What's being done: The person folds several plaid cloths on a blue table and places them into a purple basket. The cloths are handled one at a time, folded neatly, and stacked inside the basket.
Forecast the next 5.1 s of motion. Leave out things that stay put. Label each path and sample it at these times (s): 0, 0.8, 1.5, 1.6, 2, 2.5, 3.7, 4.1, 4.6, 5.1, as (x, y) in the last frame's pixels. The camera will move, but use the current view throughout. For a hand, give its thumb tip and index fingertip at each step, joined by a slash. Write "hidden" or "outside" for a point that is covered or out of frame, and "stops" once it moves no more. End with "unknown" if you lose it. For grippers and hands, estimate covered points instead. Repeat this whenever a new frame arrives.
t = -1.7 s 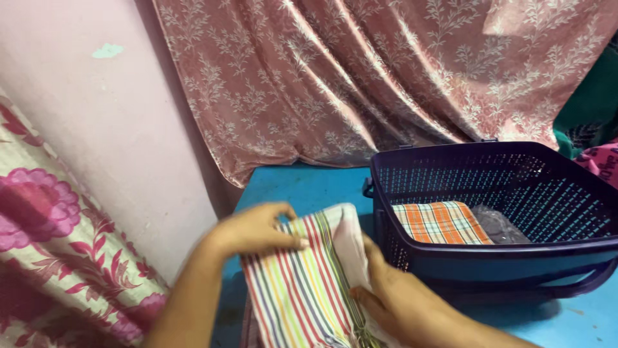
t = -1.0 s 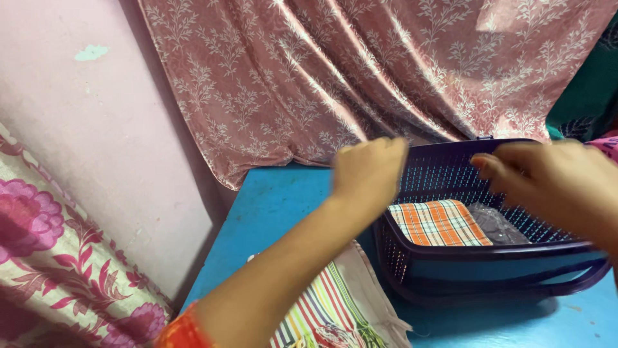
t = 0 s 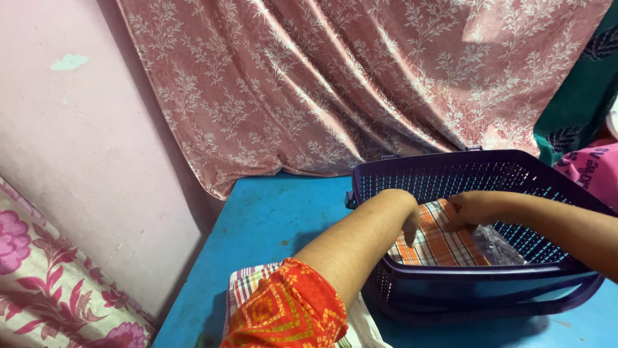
orange plaid cloth: (436, 237) (440, 230) (469, 194) (483, 177) (377, 252) (316, 295) (328, 294) stops
green and maroon checked cloth: hidden hidden (432, 256) (432, 256) (432, 256) (432, 256) (432, 229) (435, 230) (495, 179) (466, 185)
left hand: (409, 249)/(400, 232) (414, 237)/(405, 219) (437, 189)/(423, 161) (434, 175)/(420, 145) (318, 188)/(307, 128) (288, 259)/(272, 245) (434, 217)/(417, 216) (426, 213)/(415, 207) (458, 153)/(420, 134) (384, 171)/(378, 143)
right hand: (442, 228)/(453, 223) (432, 208)/(436, 199) (480, 148)/(466, 130) (498, 126)/(488, 109) (443, 245)/(438, 168) (386, 337)/(352, 305) (435, 232)/(458, 227) (444, 240)/(453, 234) (494, 157)/(490, 123) (496, 141)/(494, 140)

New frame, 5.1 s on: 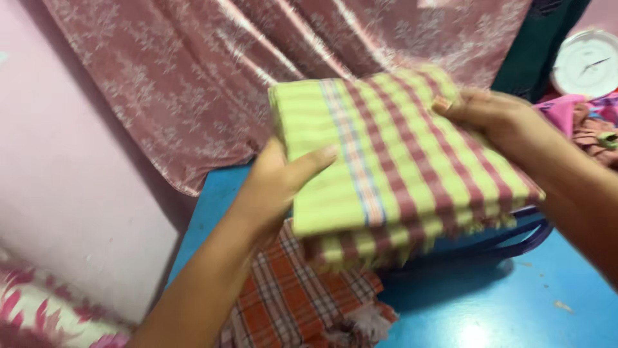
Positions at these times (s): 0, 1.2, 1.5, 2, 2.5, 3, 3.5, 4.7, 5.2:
purple plastic basket: (464, 232) (464, 232) (464, 232) (464, 232) (464, 232) (464, 232) (464, 232) (405, 129) (399, 123)
green and maroon checked cloth: (391, 159) (403, 97) (442, 83) (404, 149) (367, 164) (372, 167) (432, 114) (526, 150) (417, 133)
left hand: (327, 152)/(324, 123) (334, 82)/(386, 72) (373, 97)/(396, 75) (377, 124)/(333, 85) (350, 135)/(356, 128) (378, 165)/(373, 138) (387, 81)/(381, 43) (371, 26)/(388, 13) (385, 39)/(418, 21)
right hand: (439, 108)/(439, 107) (443, 114)/(466, 61) (472, 96)/(469, 70) (408, 140)/(401, 139) (368, 202)/(364, 215) (380, 173)/(360, 172) (436, 108)/(420, 117) (544, 114)/(523, 95) (412, 149)/(416, 123)

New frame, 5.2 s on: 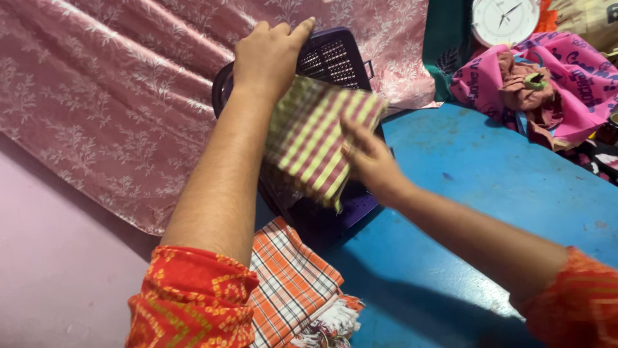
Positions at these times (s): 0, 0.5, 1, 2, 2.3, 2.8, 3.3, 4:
purple plastic basket: (307, 130) (306, 133) (306, 141) (262, 144) stops
orange plaid cloth: (290, 282) (290, 282) (290, 282) (266, 305) (255, 315) (324, 230) (323, 169) (317, 184)
green and maroon checked cloth: (319, 140) (330, 192) (326, 198) (296, 226) stops
left hand: (283, 44)/(309, 19) (284, 50)/(309, 20) (277, 84)/(263, 34) (211, 323)/outside (207, 328)/(199, 326) (241, 276)/(218, 224) (305, 179)/(308, 175) (286, 198)/(281, 189)
right hand: (342, 147)/(342, 118) (342, 207)/(349, 187) (310, 193)/(301, 185) (284, 261)/(299, 261) (276, 288)/(285, 272) (357, 225)/(343, 204) (343, 149)/(351, 149) (328, 156)/(335, 137)

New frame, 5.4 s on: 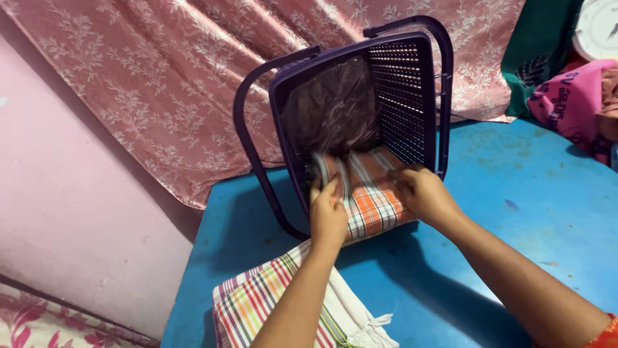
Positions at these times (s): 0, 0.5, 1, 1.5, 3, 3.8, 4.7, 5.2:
white multicolour striped cloth: (285, 300) (285, 300) (285, 300) outside (357, 162) (356, 175) (388, 213) (388, 213)
orange plaid cloth: (367, 191) (356, 183) (375, 223) stops
purple and white plaid cloth: hidden hidden hidden hidden (298, 299) (298, 299) (298, 299) (278, 330)
left hand: (337, 201)/(339, 172) (361, 199)/(349, 182) (281, 257)/(257, 245) (244, 318)/(228, 331) (335, 188)/(333, 168) (341, 179)/(337, 180) (295, 266)/(289, 237) (257, 343)/(229, 320)
right hand: (397, 186)/(390, 176) (380, 186)/(375, 177) (344, 246)/(355, 249) (316, 316)/(330, 283) (394, 172)/(375, 152) (381, 168)/(375, 157) (356, 198)/(361, 195) (303, 314)/(328, 288)

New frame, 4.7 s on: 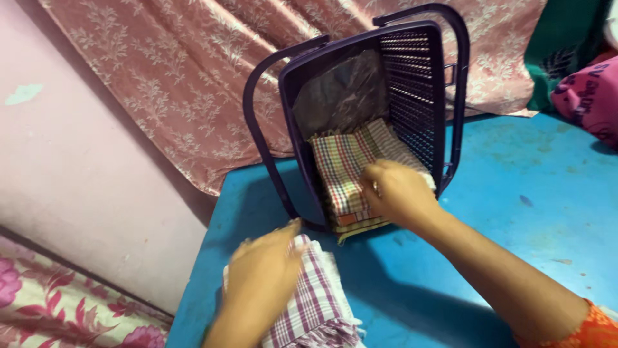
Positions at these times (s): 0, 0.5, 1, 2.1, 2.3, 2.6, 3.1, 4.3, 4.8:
purple and white plaid cloth: (304, 295) (276, 309) (302, 324) (379, 151) (374, 140) (371, 146) (361, 143) (360, 199) (360, 199)
pink and white checked cloth: hidden (264, 276) (264, 276) (264, 276) (264, 276) (264, 276) (264, 276) (300, 275) (389, 174)
left hand: (297, 252)/(293, 223) (258, 325)/(232, 302) (289, 316)/(284, 275) (350, 176)/(357, 162) (342, 182)/(352, 157) (339, 183)/(345, 164) (367, 193)/(354, 171) (270, 315)/(243, 264) (314, 200)/(315, 181)
right hand: (363, 186)/(369, 184) (304, 299)/(330, 276) (312, 303)/(318, 259) (407, 152)/(401, 147) (409, 157)/(401, 134) (404, 155)/(398, 138) (365, 179)/(369, 154) (338, 270)/(334, 242) (455, 168)/(460, 133)

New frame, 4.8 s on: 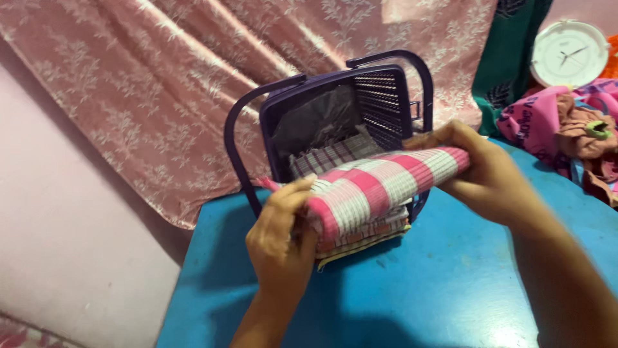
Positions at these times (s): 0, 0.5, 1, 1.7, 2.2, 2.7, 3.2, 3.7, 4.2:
purple plastic basket: (338, 150) (338, 150) (338, 150) (330, 155) (334, 152) (337, 156) (338, 167) (328, 175) (319, 184)
pink and white checked cloth: (372, 189) (344, 165) (342, 174) (340, 179) (347, 174) (340, 174) (341, 188) (326, 172) (320, 175)
left hand: (307, 217)/(308, 199) (316, 200)/(311, 164) (303, 202)/(314, 179) (284, 190)/(265, 159) (283, 192)/(270, 163) (293, 201)/(277, 161) (294, 206)/(274, 159) (297, 187)/(253, 162) (330, 228)/(308, 202)
right hand: (425, 180)/(426, 150) (388, 189)/(393, 157) (391, 195)/(385, 171) (304, 181)/(305, 159) (293, 174)/(302, 156) (351, 245)/(348, 198) (355, 211)/(357, 179) (339, 152)/(343, 166) (336, 157)/(336, 167)

